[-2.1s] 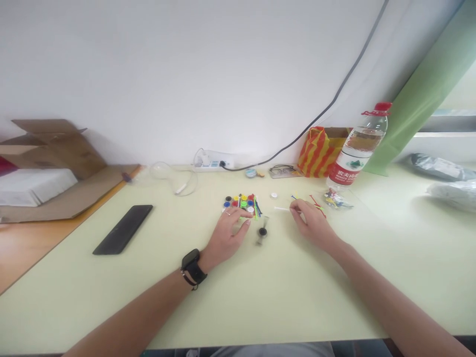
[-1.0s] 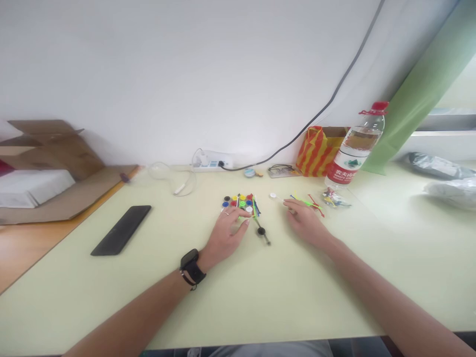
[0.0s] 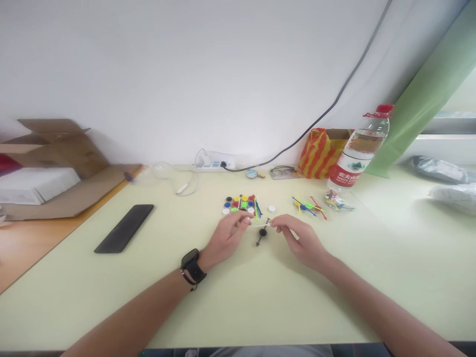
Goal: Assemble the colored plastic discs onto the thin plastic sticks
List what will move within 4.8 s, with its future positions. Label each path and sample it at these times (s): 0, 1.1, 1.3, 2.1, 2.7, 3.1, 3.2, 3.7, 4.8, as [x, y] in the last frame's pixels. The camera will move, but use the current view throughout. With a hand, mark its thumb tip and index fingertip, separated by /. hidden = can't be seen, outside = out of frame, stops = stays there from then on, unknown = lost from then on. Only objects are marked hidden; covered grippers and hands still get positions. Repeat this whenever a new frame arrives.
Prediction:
white plastic stick: [260, 226] [257, 209] [258, 210] [259, 219] [268, 225] [268, 226] [267, 226] [263, 230] [261, 232]
white plastic disc: [271, 208] [271, 208] [271, 208] [271, 208] [271, 208] [271, 208] [271, 208] [261, 232] [261, 233]
black disc on black stick: [263, 232] [283, 226] [298, 208] stops
left hand: [250, 222]/[255, 220] [248, 220]/[252, 221] [249, 221]/[254, 219] [251, 224]/[257, 219] [254, 229]/[262, 226] [253, 229]/[261, 227] [253, 230]/[262, 227] [254, 232]/[262, 230] [249, 223]/[257, 218]
right hand: [285, 229]/[272, 229] [284, 230]/[279, 233] [295, 218]/[288, 215] [280, 219]/[280, 218] [278, 227]/[278, 230] [279, 227]/[278, 230] [280, 227]/[278, 230] [276, 233]/[274, 237] [275, 223]/[272, 213]

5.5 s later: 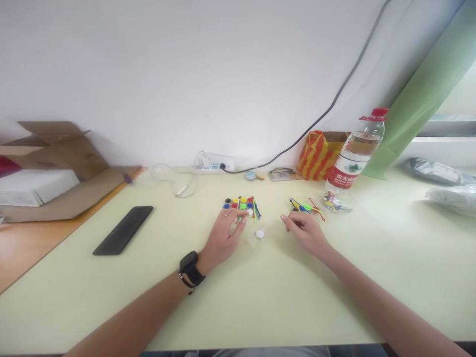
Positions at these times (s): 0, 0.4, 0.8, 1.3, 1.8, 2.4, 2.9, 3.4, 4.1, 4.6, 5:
black disc on black stick: [295, 209] [295, 209] [289, 217] [294, 219] [299, 217] [300, 220] [296, 222] stops
yellow disc on yellow stick: [293, 208] [289, 209] [285, 209] [282, 213] [288, 213] stops
green disc on green stick: [307, 208] [307, 208] [304, 210] [299, 211] stops
blue disc on blue stick: [301, 208] [301, 208] [295, 213] hidden hidden hidden [305, 223] stops
clear plastic bag: hidden hidden hidden hidden hidden hidden hidden hidden [253, 176] [261, 193] [260, 194]
left hand: [244, 220]/[250, 216] [243, 218]/[248, 215] [243, 219]/[249, 215] [244, 219]/[249, 216] [243, 219]/[249, 216] [236, 207]/[239, 204] [242, 190]/[243, 190] [227, 193]/[227, 189] [253, 177]/[252, 163] [256, 192]/[254, 186] [253, 183]/[249, 183]
right hand: [283, 217]/[292, 233] [299, 211]/[305, 199] [297, 218]/[291, 214] [289, 222]/[285, 218] [297, 221]/[290, 212] [293, 216]/[290, 211] [271, 191]/[268, 183] [256, 187]/[253, 181] [264, 169]/[260, 166] [264, 191]/[258, 184] [264, 192]/[258, 180]

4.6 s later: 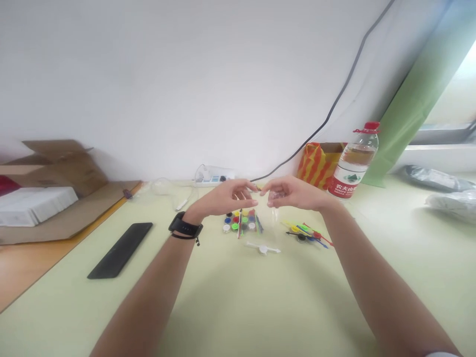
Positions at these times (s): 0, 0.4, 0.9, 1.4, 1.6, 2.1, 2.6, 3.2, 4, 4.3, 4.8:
white plastic stick: [263, 249] [263, 249] [263, 249] [263, 249] [263, 249] [263, 249] [263, 249] [263, 249] [277, 194] [273, 204] [268, 214]
white plastic disc: [263, 249] [263, 249] [263, 249] [263, 249] [263, 249] [263, 249] [263, 249] [263, 249] [277, 194] [273, 204] [268, 214]
clear plastic bag: [264, 207] [263, 208] [257, 208] [279, 205] [280, 205] [278, 202] [268, 180] [247, 171] [252, 211] [256, 223] [257, 226]
left hand: [259, 206]/[257, 200] [256, 198]/[251, 197] [243, 193]/[237, 197] [278, 213]/[285, 208] [276, 218]/[282, 214] [272, 204]/[274, 209] [261, 180]/[261, 185] [244, 176]/[241, 178] [246, 214]/[242, 217] [254, 220]/[252, 227] [255, 217]/[256, 223]
right hand: [268, 206]/[261, 198] [267, 206]/[260, 193] [280, 209]/[271, 200] [275, 198]/[261, 185] [274, 202]/[255, 185] [271, 185]/[256, 178] [291, 194]/[247, 187] [271, 239]/[263, 240] [287, 195]/[284, 199] [287, 192]/[281, 198] [276, 203]/[269, 203]

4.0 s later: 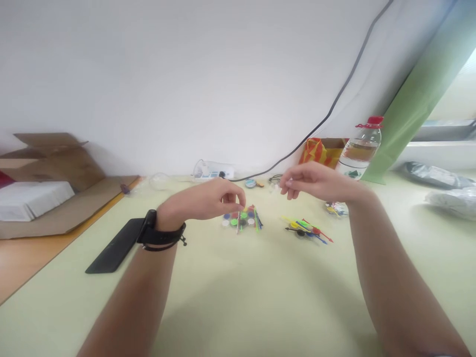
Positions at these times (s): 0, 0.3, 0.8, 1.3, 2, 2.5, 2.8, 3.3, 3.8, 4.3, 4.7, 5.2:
white plastic stick: [277, 189] [274, 199] [269, 210] [257, 234] [247, 244] [249, 244] [258, 236] [255, 237] [257, 232] [255, 233] [253, 234] [250, 229]
white plastic disc: [277, 189] [274, 199] [269, 210] [257, 234] [247, 244] [249, 244] [258, 236] [255, 237] [257, 232] [255, 233] [253, 234] [250, 229]
yellow disc on yellow stick: [295, 225] [295, 225] [295, 225] [295, 225] [297, 215] [296, 170] [268, 181] [266, 186] [268, 182] [268, 176] [263, 197] [260, 190]
green disc on green stick: [303, 224] [303, 224] [303, 224] [303, 224] [304, 219] [293, 180] [266, 191] [261, 194] [263, 190] [263, 184] [260, 189] [256, 195]
clear plastic bag: [251, 206] [255, 219] [256, 221] [254, 225] [252, 231] [251, 231] [255, 225] [254, 225] [256, 219] [255, 210] [253, 220] [250, 215]
left hand: [245, 209]/[241, 213] [253, 216]/[251, 222] [254, 213]/[255, 219] [254, 212]/[256, 218] [255, 213]/[254, 218] [256, 213]/[257, 217] [259, 209]/[259, 214] [257, 206]/[257, 213] [258, 203]/[260, 207] [260, 197]/[260, 201] [260, 199]/[261, 205] [256, 197]/[258, 202]
right hand: [287, 191]/[284, 195] [287, 187]/[281, 194] [276, 199]/[269, 198] [272, 196]/[271, 196] [295, 216]/[294, 215] [297, 166]/[300, 165] [262, 176]/[269, 176] [260, 178]/[270, 187] [268, 167]/[273, 177] [270, 164]/[272, 172] [263, 189]/[259, 193] [269, 190]/[273, 195]

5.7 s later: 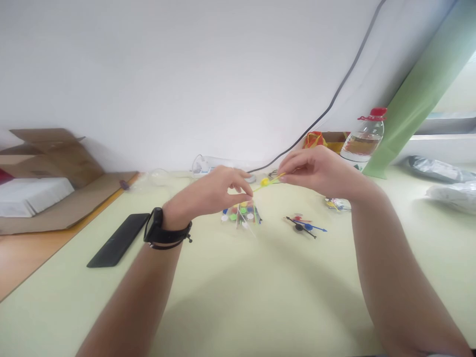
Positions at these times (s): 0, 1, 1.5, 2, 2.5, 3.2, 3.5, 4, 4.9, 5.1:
white plastic stick: [245, 223] hidden hidden hidden hidden [259, 201] [263, 202] [260, 219] [261, 236] [260, 235]
white plastic disc: [245, 223] hidden hidden hidden hidden [259, 201] [263, 202] [259, 219] [260, 236] [259, 235]
black disc on black stick: [299, 227] [299, 227] [299, 227] [299, 227] [299, 227] [299, 227] [299, 227] [299, 227] [304, 201] [304, 178]
yellow disc on yellow stick: [265, 182] [247, 215] [263, 195] [269, 192] [266, 209] [265, 192] [275, 199] [272, 224] [273, 235] [271, 233]
green disc on green stick: [254, 197] [255, 215] [265, 201] [275, 198] [277, 212] [270, 202] [273, 206] [267, 226] [269, 240] [267, 238]
red disc on red stick: [297, 218] [297, 218] [297, 218] [297, 218] [297, 218] [297, 218] [297, 218] [297, 218] [292, 197] [297, 167]
clear plastic bag: [248, 212] [249, 209] [260, 184] [265, 175] [266, 194] [266, 176] [269, 177] [273, 206] [271, 221] [270, 221]
left hand: [252, 198]/[252, 203] [259, 191]/[263, 196] [256, 173]/[247, 137] [265, 202]/[264, 168] [261, 204]/[267, 170] [263, 209]/[270, 188] [259, 212]/[268, 186] [273, 232]/[278, 222] [279, 249]/[274, 236] [278, 246]/[272, 232]
right hand: [280, 182]/[283, 187] [267, 198]/[265, 196] [279, 186]/[274, 190] [283, 174]/[277, 178] [273, 175]/[268, 181] [280, 172]/[282, 179] [276, 176]/[278, 181] [293, 169]/[293, 170] [288, 199]/[293, 200] [293, 169]/[295, 171]

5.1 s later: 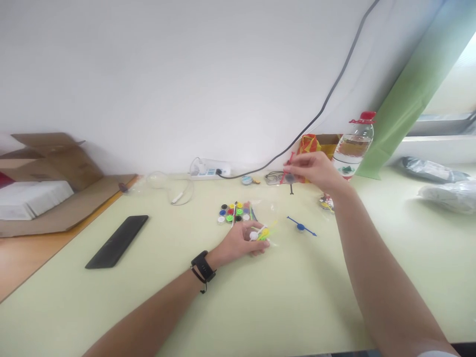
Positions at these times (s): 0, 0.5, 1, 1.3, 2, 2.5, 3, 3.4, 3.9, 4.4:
black disc on black stick: [290, 179] [262, 187] [260, 217] [261, 217] [248, 221] [257, 220] [262, 222] [264, 221] [262, 218] [260, 223]
red disc on red stick: [287, 169] [263, 171] [261, 180] [257, 196] [246, 233] [249, 232] [251, 234] [251, 232] [250, 230] [251, 236]
blue disc on blue stick: [300, 227] [300, 227] [300, 227] [300, 227] [300, 227] [288, 188] [271, 194] [259, 209] [254, 216] [253, 228]
left hand: [272, 245]/[266, 232] [270, 242]/[264, 231] [269, 237]/[266, 229] [269, 237]/[265, 229] [269, 235]/[264, 227] [271, 241]/[265, 227] [270, 237]/[266, 226] [270, 234]/[266, 226] [268, 231]/[263, 227] [270, 243]/[265, 222]
right hand: [284, 171]/[287, 172] [260, 177]/[265, 179] [259, 182]/[263, 184] [262, 192]/[261, 193] [289, 215]/[288, 210] [288, 182]/[289, 179] [270, 188]/[271, 189] [263, 197]/[260, 200] [262, 202]/[253, 204] [269, 207]/[267, 206]

